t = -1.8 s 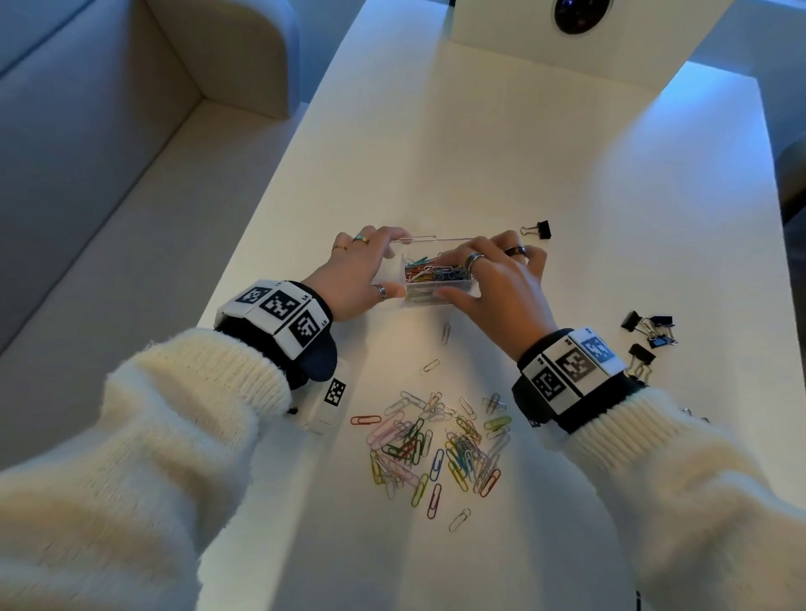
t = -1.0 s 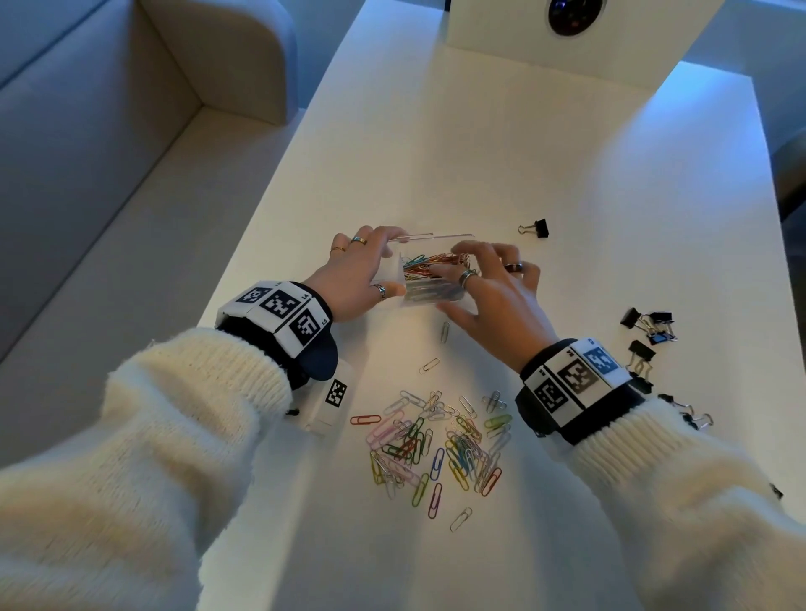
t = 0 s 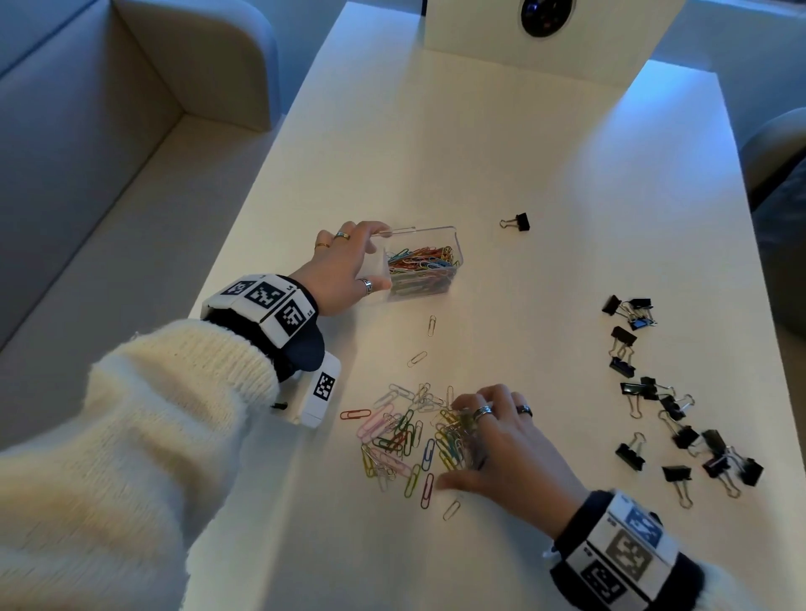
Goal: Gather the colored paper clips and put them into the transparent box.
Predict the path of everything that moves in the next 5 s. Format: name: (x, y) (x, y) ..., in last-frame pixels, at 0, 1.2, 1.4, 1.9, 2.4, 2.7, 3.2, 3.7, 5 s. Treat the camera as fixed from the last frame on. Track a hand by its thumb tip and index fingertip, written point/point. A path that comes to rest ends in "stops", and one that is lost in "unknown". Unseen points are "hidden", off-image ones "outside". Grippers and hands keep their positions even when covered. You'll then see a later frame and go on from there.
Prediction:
bunch of mostly yellow paper clips: (456, 442) (409, 251) (409, 259) (411, 252) (411, 252) (411, 252) (411, 252) (411, 252) hidden
bunch of colored paper clips: (393, 428) (393, 428) (393, 428) (393, 428) (393, 428) (393, 428) (425, 421) (421, 427) (428, 238)
right hand: (428, 480)/(445, 396) (413, 252)/(406, 244) (409, 270)/(406, 246) (417, 282)/(409, 265) (426, 272)/(416, 244) (390, 386)/(370, 359) (426, 366)/(425, 327) (414, 447)/(401, 373) (424, 242)/(416, 229)

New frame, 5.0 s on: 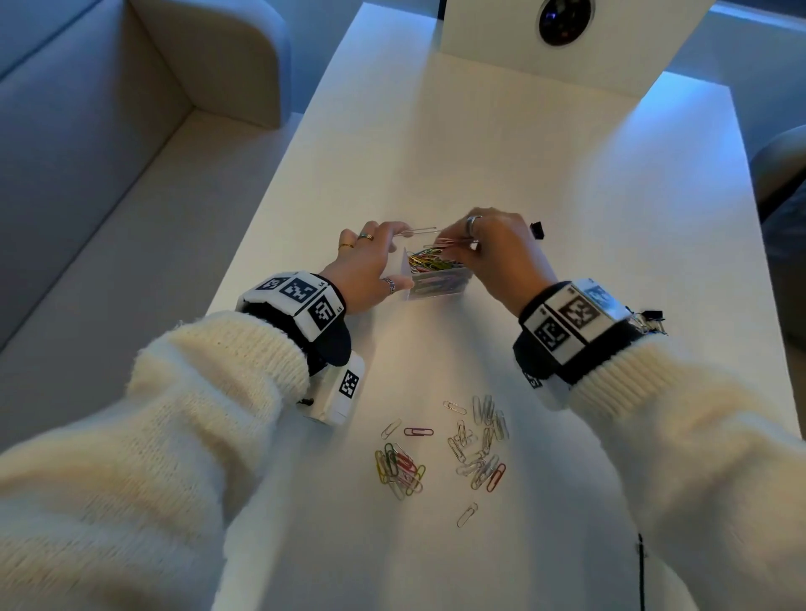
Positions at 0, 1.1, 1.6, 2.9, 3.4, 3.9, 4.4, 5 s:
bunch of pale paper clips: (479, 447) (479, 447) (490, 471) (470, 356) (441, 253) (437, 255) (437, 255) hidden
bunch of colored paper clips: (401, 469) (401, 469) (401, 469) (401, 469) (401, 469) (401, 469) (401, 469) (433, 465)
left hand: (411, 278)/(407, 225) (413, 274)/(409, 224) (414, 276)/(408, 225) (414, 274)/(410, 224) (412, 274)/(410, 223) (413, 273)/(408, 220) (412, 277)/(407, 217) (429, 481)/(409, 460)
right hand: (445, 251)/(437, 236) (470, 435)/(452, 401) (497, 498)/(477, 437) (461, 363)/(463, 367) (447, 257)/(450, 248) (447, 269)/(436, 247) (461, 266)/(456, 246) (450, 502)/(451, 500)

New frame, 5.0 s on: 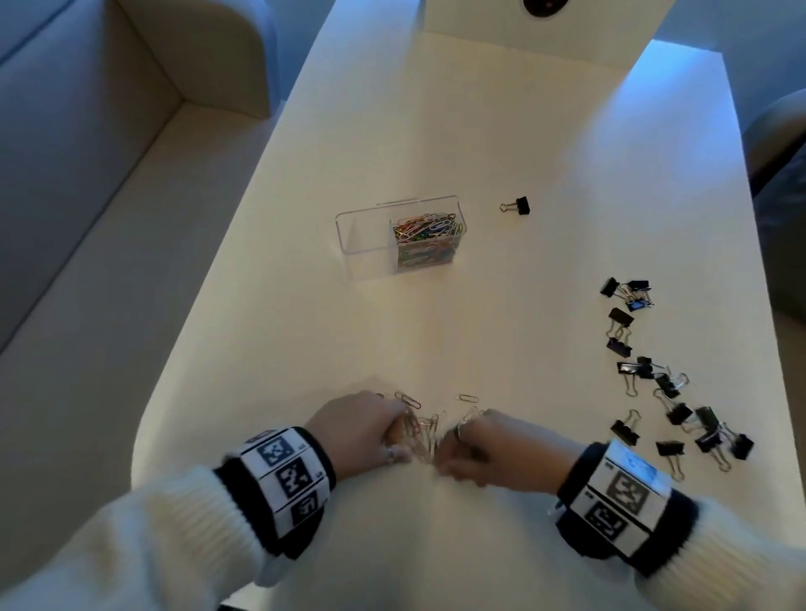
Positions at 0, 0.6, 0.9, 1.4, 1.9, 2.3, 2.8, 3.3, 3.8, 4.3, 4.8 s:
transparent plastic box: (401, 236) (401, 236) (401, 236) (401, 236) (401, 236) (402, 235) (397, 259) stops
bunch of colored paper clips: (419, 435) (441, 422) (442, 431) (444, 430) (445, 423) (449, 413) (463, 252) (420, 253) (421, 251) (421, 251) hidden
left hand: (416, 449)/(396, 431) (427, 444)/(430, 379) (435, 446)/(443, 408) (441, 450)/(413, 407) (391, 275)/(390, 262) (427, 256)/(414, 188) (407, 281)/(413, 222) (405, 278)/(412, 221) stops
right hand: (435, 468)/(438, 467) (473, 410)/(472, 385) (450, 437)/(444, 402) (463, 470)/(416, 394) (434, 447)/(422, 430) (440, 422)/(436, 419) (450, 258)/(450, 251) (425, 268)/(425, 256) (431, 264)/(425, 243) (443, 488)/(391, 436) (428, 475)/(407, 437)

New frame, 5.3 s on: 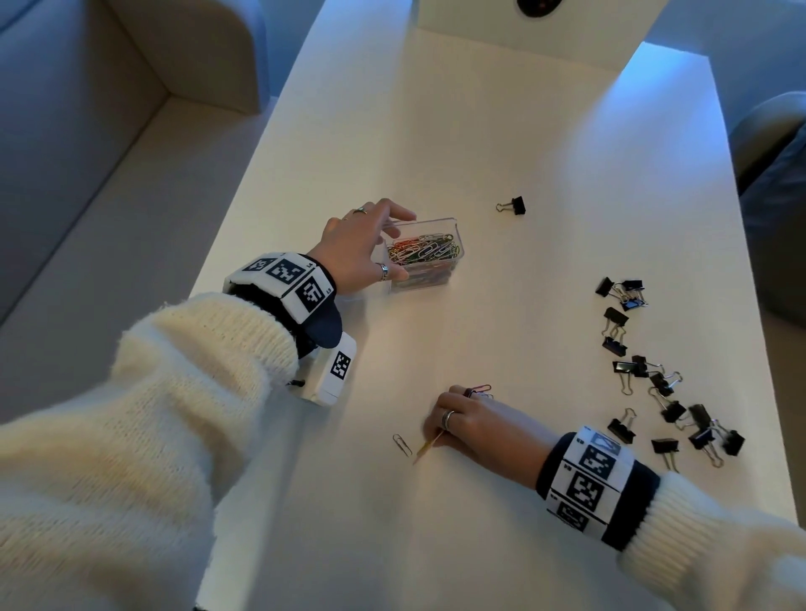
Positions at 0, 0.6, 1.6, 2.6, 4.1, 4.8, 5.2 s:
bunch of yellow and pink paper clips: (431, 440) (447, 319) (423, 245) hidden hidden hidden hidden
small bunch of pale paper clips: (480, 394) (480, 394) hidden (475, 410) hidden hidden hidden
small bunch of white paper clips: hidden hidden hidden hidden (477, 426) (495, 422) (498, 423)
left hand: (406, 274)/(411, 218) (407, 273)/(412, 217) (409, 269)/(412, 214) (407, 269)/(411, 212) (442, 286)/(442, 255) (446, 413)/(455, 407) (437, 405)/(456, 400)
right hand: (432, 442)/(431, 447) (438, 317)/(441, 325) (401, 455)/(376, 434) (468, 443)/(477, 448) (468, 361)/(456, 340) (485, 431)/(484, 427) (492, 417)/(488, 415)

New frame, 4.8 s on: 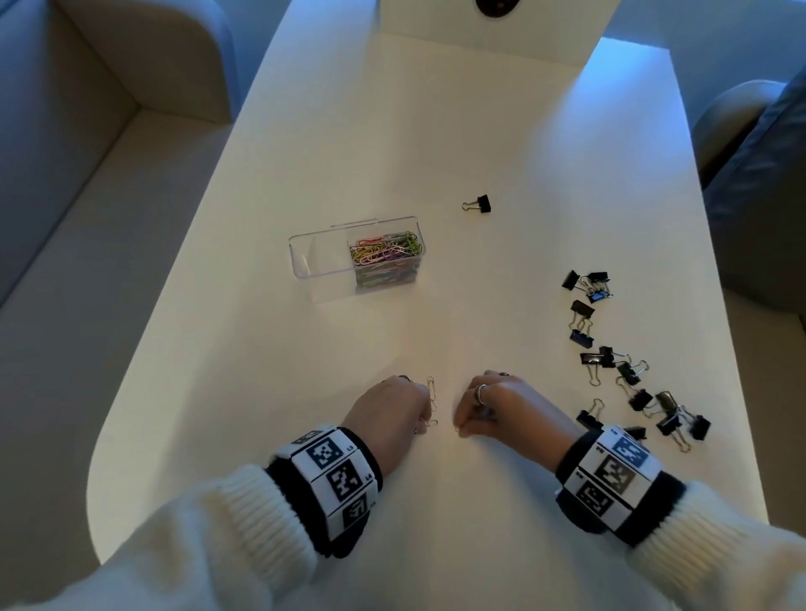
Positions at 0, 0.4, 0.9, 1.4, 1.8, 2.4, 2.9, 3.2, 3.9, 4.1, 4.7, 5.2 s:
small bunch of white paper clips: (462, 421) (466, 422) (426, 365) (401, 370) (387, 371) (387, 341) (387, 240) hidden hidden hidden hidden hidden
pair of white paper clips: (432, 393) (432, 393) (432, 393) (432, 393) (432, 393) (432, 393) (432, 393) (432, 393) (432, 393) (432, 393) (419, 369) (406, 346)
left hand: (416, 414)/(425, 408) (405, 407)/(426, 401) (407, 363)/(433, 353) (398, 358)/(429, 363) (386, 356)/(416, 360) (385, 319)/(419, 328) (361, 216)/(382, 228) (353, 231)/(378, 224) (402, 361)/(412, 353) (415, 393)/(419, 378) (430, 391)/(426, 387) (400, 309)/(436, 326)
right hand: (454, 430)/(453, 426) (460, 416)/(457, 414) (431, 364)/(433, 364) (471, 408)/(460, 390) (499, 449)/(502, 441) (405, 327)/(407, 324) (422, 247)/(414, 230) (415, 252)/(410, 229) (431, 383)/(412, 372) (438, 402)/(433, 392) (462, 385)/(471, 391) (410, 337)/(417, 334)

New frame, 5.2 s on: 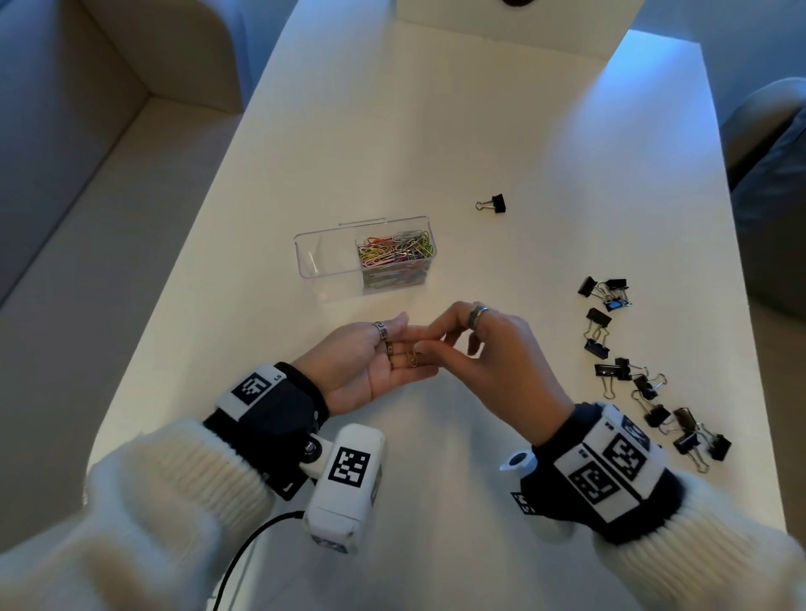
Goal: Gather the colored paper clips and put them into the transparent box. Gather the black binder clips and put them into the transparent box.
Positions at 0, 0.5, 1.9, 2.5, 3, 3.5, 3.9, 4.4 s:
pair of white paper clips: (413, 354) (371, 261) hidden hidden hidden hidden hidden hidden
black binder clip: hidden hidden (606, 429) (606, 429) (602, 402) (623, 408) (588, 401) (502, 362)
black binder clip: (718, 447) (718, 447) (718, 447) (738, 451) (750, 443) (793, 421) (629, 421) (523, 388)
left hand: (408, 314)/(445, 333) (362, 244)/(390, 236) (494, 377)/(501, 355) (616, 526)/(641, 478) (591, 406)/(616, 369) (611, 399)/(647, 380) (593, 364)/(627, 379) (486, 336)/(532, 338)
right hand: (418, 345)/(425, 343) (439, 264)/(439, 231) (669, 339)/(639, 321) (695, 462)/(693, 414) (701, 444)/(697, 410) (704, 424)/(726, 380) (667, 405)/(646, 359) (516, 226)/(511, 203)

